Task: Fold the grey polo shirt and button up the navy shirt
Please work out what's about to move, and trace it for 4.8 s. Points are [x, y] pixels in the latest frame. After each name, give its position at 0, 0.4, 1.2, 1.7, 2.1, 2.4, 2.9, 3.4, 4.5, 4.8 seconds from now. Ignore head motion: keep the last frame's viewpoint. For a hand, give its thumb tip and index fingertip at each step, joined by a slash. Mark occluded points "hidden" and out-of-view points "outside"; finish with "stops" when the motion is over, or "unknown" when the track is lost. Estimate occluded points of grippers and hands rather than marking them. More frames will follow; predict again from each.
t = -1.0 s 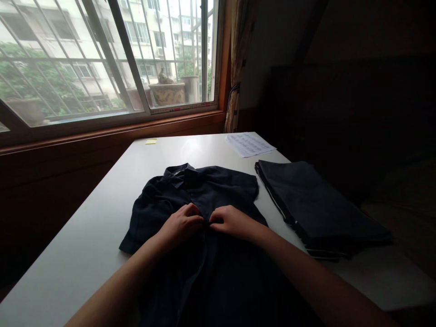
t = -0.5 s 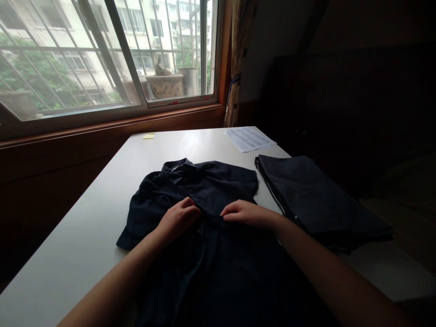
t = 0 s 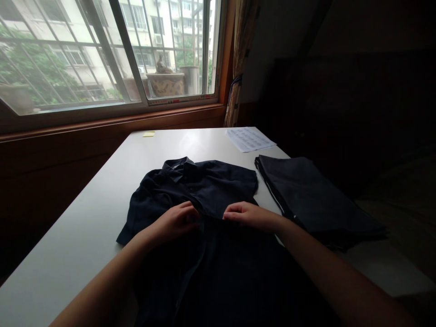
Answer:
left hand: [196, 225]/[199, 220] [199, 232]/[202, 228] [202, 228]/[202, 225] [204, 227]/[204, 226] [205, 226]/[204, 229] [207, 225]/[205, 228] [206, 228]/[205, 232] [211, 231]/[208, 236] stops
right hand: [225, 217]/[225, 222] [219, 243]/[219, 236] [208, 221]/[208, 228] [205, 230]/[205, 231] [206, 229]/[206, 232] [207, 230]/[207, 233] [212, 228]/[212, 231] [211, 232]/[211, 234] stops

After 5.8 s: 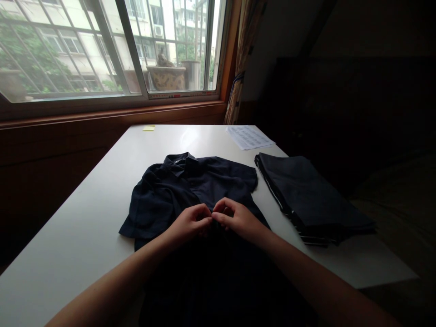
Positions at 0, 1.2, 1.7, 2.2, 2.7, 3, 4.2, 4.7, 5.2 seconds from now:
left hand: [215, 220]/[211, 222] [212, 224]/[210, 224] [210, 226]/[209, 225] [201, 224]/[205, 220] [204, 221]/[209, 221] stops

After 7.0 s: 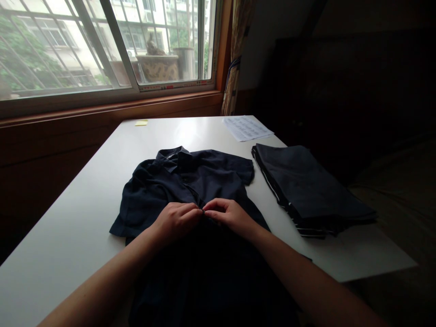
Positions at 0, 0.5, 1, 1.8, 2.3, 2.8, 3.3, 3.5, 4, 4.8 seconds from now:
left hand: [198, 217]/[201, 216] [200, 215]/[203, 214] [202, 212]/[201, 210] [200, 211]/[199, 208] [200, 210]/[200, 206] [202, 208]/[198, 200] [196, 208]/[202, 202] [194, 208]/[199, 201] [185, 200]/[188, 191] [172, 206]/[175, 183]
right hand: [205, 214]/[203, 212] [206, 213]/[205, 211] [205, 215]/[203, 214] [206, 211]/[204, 211] [207, 210]/[204, 210] [209, 208]/[206, 203] [215, 203]/[212, 199] [217, 203]/[215, 199] [207, 217]/[203, 209] [208, 225]/[199, 209]

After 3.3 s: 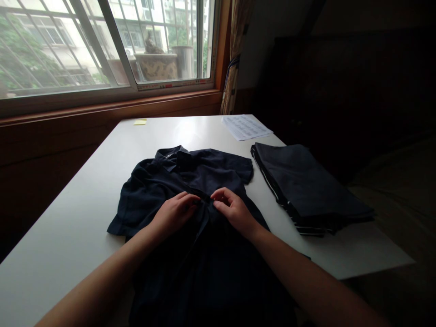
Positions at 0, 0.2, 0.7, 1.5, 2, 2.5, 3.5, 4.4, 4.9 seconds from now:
left hand: [195, 207]/[201, 201] [193, 207]/[199, 200] [184, 200]/[188, 190] [172, 205]/[175, 182] [195, 212]/[200, 210] [190, 200]/[191, 201] [191, 243]/[199, 237] [198, 240]/[201, 238] [199, 237]/[196, 236]
right hand: [215, 202]/[212, 198] [216, 202]/[214, 198] [206, 216]/[202, 208] [208, 224]/[198, 208] [222, 253]/[218, 235] [227, 216]/[226, 220] [235, 216]/[235, 217] [221, 235]/[218, 233] [213, 246]/[201, 241]

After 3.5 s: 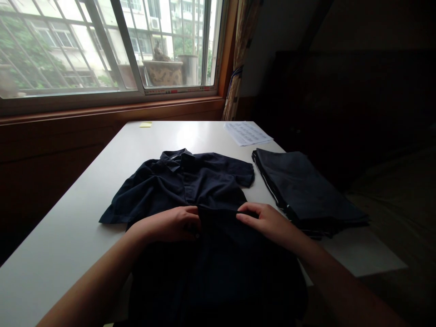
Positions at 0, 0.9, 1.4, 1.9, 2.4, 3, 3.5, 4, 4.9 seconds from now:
left hand: [195, 241]/[203, 236] [202, 238]/[205, 237] [203, 236]/[199, 234] [205, 234]/[205, 233] [205, 237]/[205, 235] [206, 238]/[206, 237] [206, 239]/[205, 237] [207, 235]/[205, 233] [210, 233]/[206, 235]
right hand: [238, 216]/[237, 218] [225, 234]/[221, 232] [216, 245]/[204, 240] [223, 237]/[213, 233] [215, 237]/[214, 238] [214, 227]/[215, 232] [216, 216]/[218, 222] [212, 228]/[213, 227] [218, 223]/[221, 219]

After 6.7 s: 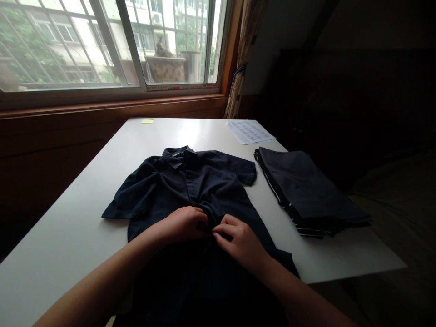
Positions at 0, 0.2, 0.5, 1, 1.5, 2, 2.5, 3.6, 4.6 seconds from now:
left hand: [206, 236]/[204, 233] [206, 235]/[205, 234] [209, 233]/[209, 233] [211, 231]/[210, 231] [213, 229]/[210, 230] [213, 225]/[211, 228] stops
right hand: [216, 235]/[211, 234] [216, 233]/[212, 234] [218, 228]/[215, 230] [218, 227]/[214, 228] [217, 228]/[212, 226] [218, 227]/[211, 222] [221, 223]/[210, 224] [215, 227]/[212, 223] [215, 228]/[212, 223]

